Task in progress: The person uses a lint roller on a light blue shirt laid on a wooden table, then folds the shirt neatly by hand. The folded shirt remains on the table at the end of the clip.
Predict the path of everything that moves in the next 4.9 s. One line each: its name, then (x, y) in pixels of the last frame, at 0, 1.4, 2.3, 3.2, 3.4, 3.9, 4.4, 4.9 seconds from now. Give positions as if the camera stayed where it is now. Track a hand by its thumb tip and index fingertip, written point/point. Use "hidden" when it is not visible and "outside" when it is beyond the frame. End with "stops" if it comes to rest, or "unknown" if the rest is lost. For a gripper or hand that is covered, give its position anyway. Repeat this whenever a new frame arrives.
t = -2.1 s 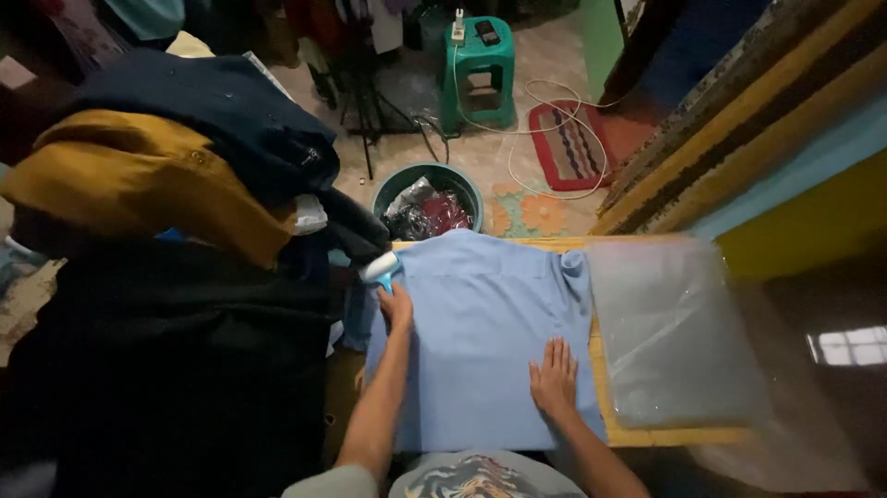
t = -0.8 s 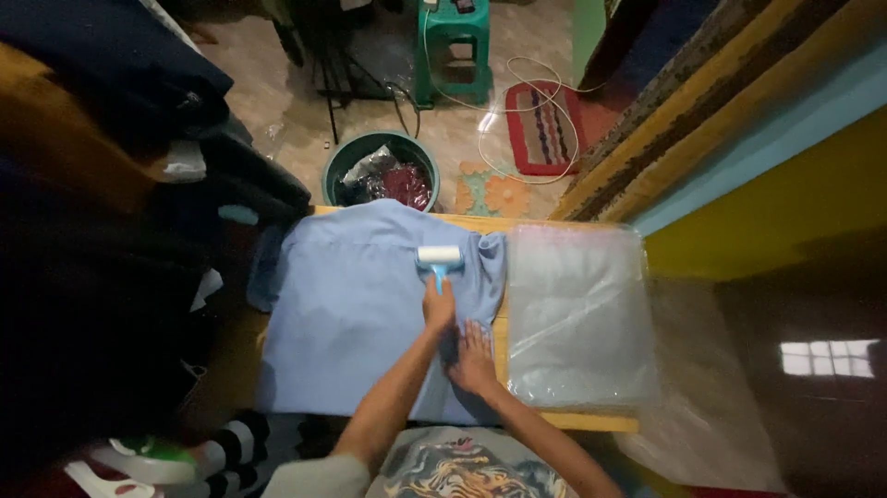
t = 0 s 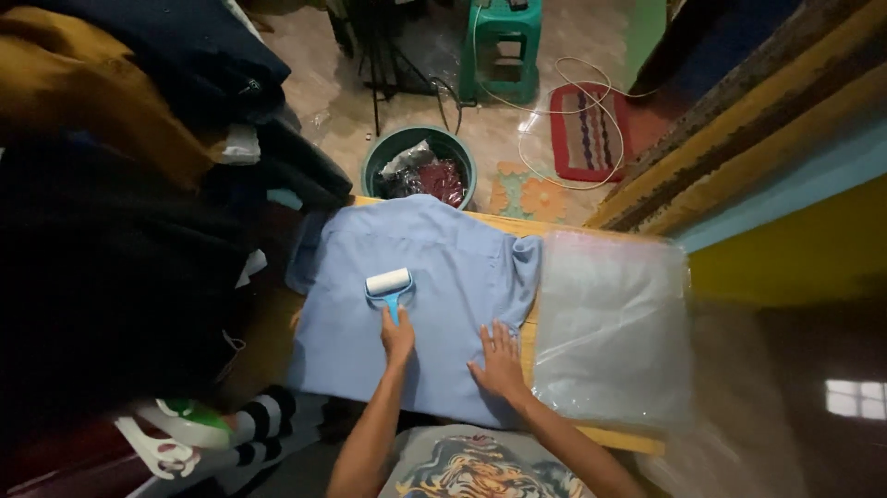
blue and white lint roller: (391, 292) (648, 315) (621, 333) stops
light blue shirt: (413, 310) (413, 310) (417, 298) (405, 298) (391, 303) (387, 301) (394, 310) (399, 305)
left hand: (402, 307)/(392, 305) (395, 317)/(380, 288) (371, 289)/(357, 263) (369, 288)/(360, 263) (387, 267)/(383, 264) (394, 285)/(397, 285) (399, 308)/(396, 291) (358, 297)/(364, 289)
right hand: (468, 364)/(483, 324) (637, 347)/(639, 364) (521, 257)/(528, 232) (477, 255)/(481, 256) (407, 260)/(410, 256) (431, 263)/(421, 241) (431, 242)/(435, 239) (441, 230)/(451, 218)

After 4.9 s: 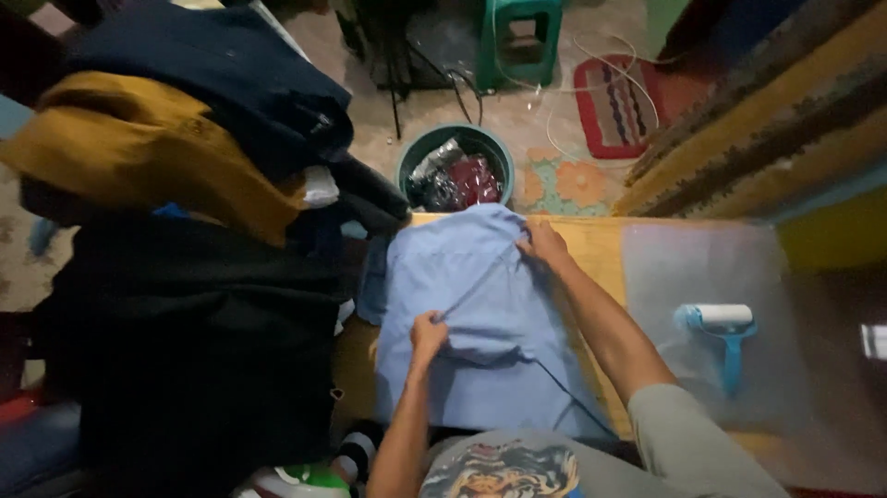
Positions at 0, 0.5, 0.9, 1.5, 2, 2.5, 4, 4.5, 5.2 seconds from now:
light blue shirt: (475, 322) (476, 321) (477, 319) (477, 320) (475, 321) (475, 320) (492, 314) (493, 323) (487, 330)
left hand: (442, 324)/(444, 314) (416, 308)/(421, 304) (416, 311)/(414, 310) (407, 301)/(406, 308) (412, 305)/(408, 306) (408, 298)/(403, 298) (450, 294)/(444, 292) (455, 309)/(437, 292) (478, 396)/(483, 387)
right hand: (517, 242)/(524, 228) (524, 231)/(516, 220) (527, 219)/(522, 216) (531, 214)/(531, 214) (529, 222)/(531, 218) (531, 213)/(531, 218) (569, 299)/(575, 301) (566, 338)/(585, 327) (569, 442)/(590, 407)

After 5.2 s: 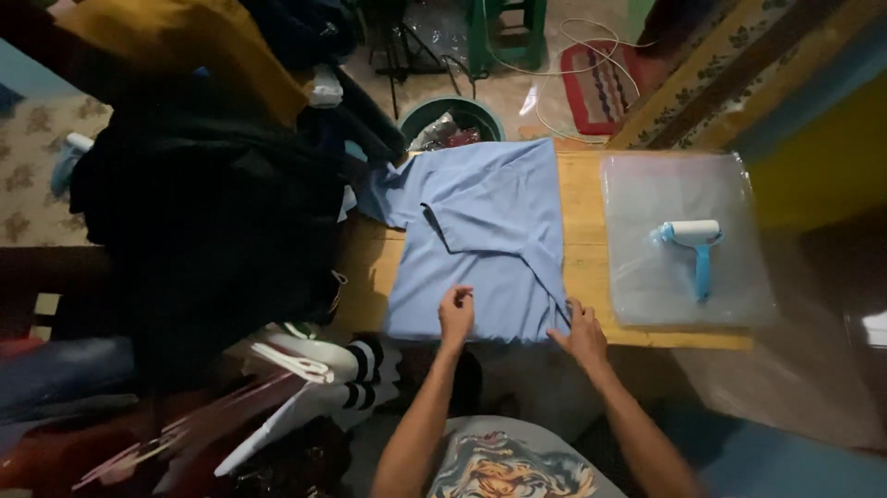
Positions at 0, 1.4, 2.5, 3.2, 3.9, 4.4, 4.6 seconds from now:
left hand: (467, 296)/(472, 288) (534, 321)/(528, 322) (529, 321)/(523, 329) (534, 340)/(529, 333) (446, 289)/(440, 287) (436, 280)/(426, 284) (441, 246)/(421, 243)
right hand: (549, 333)/(568, 300) (536, 344)/(534, 338) (549, 339)/(556, 333) (556, 331)/(561, 331) (558, 298)/(565, 297) (566, 290)/(572, 292) (544, 237)/(541, 223)

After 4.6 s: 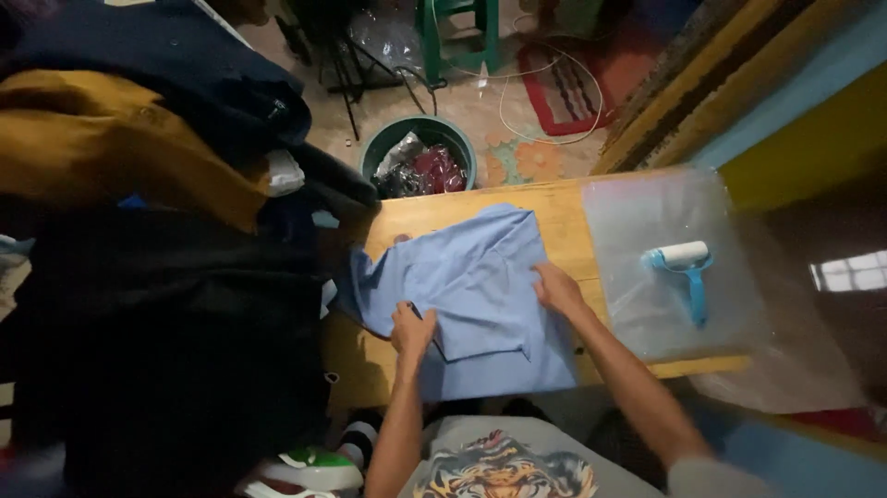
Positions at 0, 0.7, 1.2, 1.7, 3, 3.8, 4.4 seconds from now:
left hand: (432, 310)/(410, 307) (419, 310)/(413, 300) (397, 282)/(389, 266) (398, 267)/(389, 261) stops
right hand: (538, 283)/(531, 266) (504, 249)/(505, 240) (518, 237)/(523, 231) (532, 217)/(535, 199) (529, 215)/(532, 213) (532, 207)/(533, 205) (533, 200)/(533, 205)

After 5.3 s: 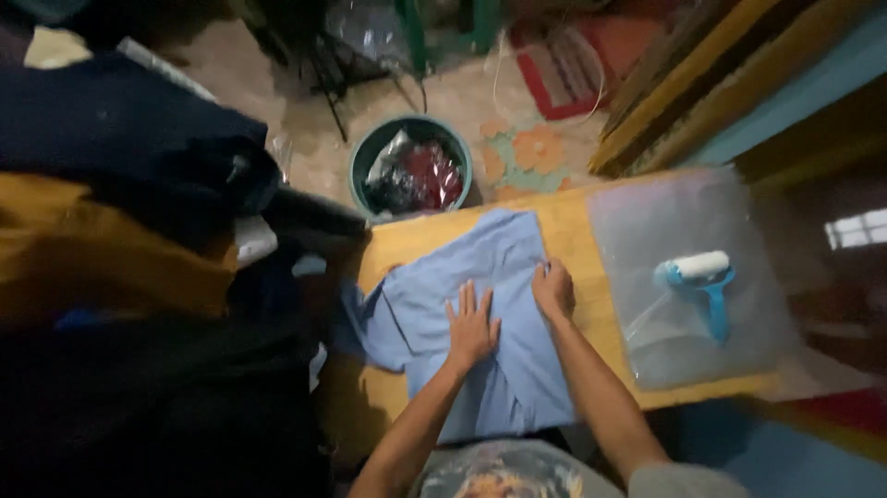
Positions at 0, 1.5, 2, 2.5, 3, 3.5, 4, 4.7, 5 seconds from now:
light blue shirt: (478, 328) (474, 330) (471, 337) (484, 345) (482, 351) (485, 350) (488, 354) (491, 341) (485, 332)
left hand: (498, 320)/(490, 291) (525, 377)/(518, 382) (548, 433)/(532, 423) (545, 425)/(536, 420) (534, 460)/(514, 441) (527, 450)/(518, 437) (525, 437)/(517, 439) (433, 326)/(433, 308) (420, 311)/(411, 304)
right hand: (540, 265)/(544, 264) (552, 419)/(557, 412) (541, 413)/(545, 406) (563, 412)/(564, 400) (581, 424)/(589, 412) (573, 408)/(578, 396) (594, 421)/(602, 422) (521, 286)/(528, 259) (513, 263)/(527, 234)

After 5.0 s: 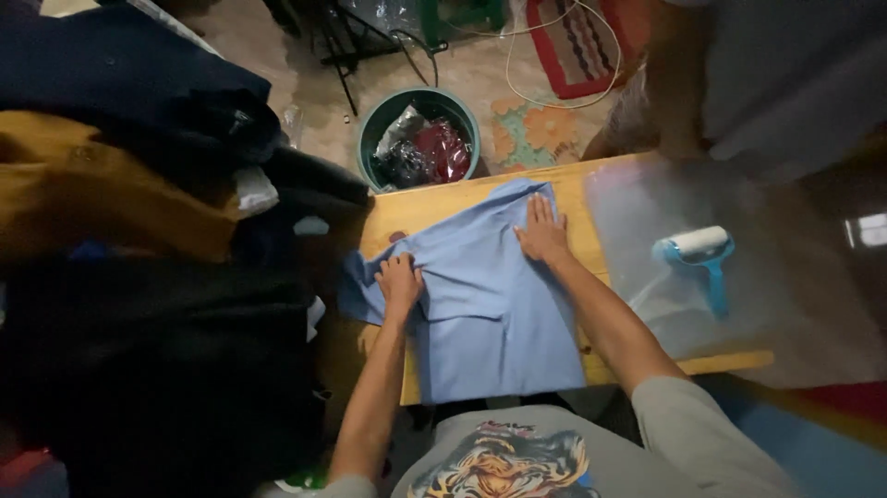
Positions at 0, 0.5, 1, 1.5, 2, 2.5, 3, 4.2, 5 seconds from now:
left hand: (419, 270)/(411, 263) (416, 259)/(409, 260) (413, 263)/(406, 266) (442, 244)/(446, 241) (500, 226)/(501, 221) (494, 209)/(488, 209) (529, 205)/(527, 206) (507, 226)/(503, 210) (473, 215)/(483, 199)
right hand: (514, 227)/(529, 199) (510, 223)/(526, 195) (409, 325)/(416, 284) (439, 272)/(447, 265) (484, 253)/(504, 243) (497, 256)/(500, 250) (544, 265)/(545, 264) (528, 282)/(530, 277) (513, 279)/(514, 273)

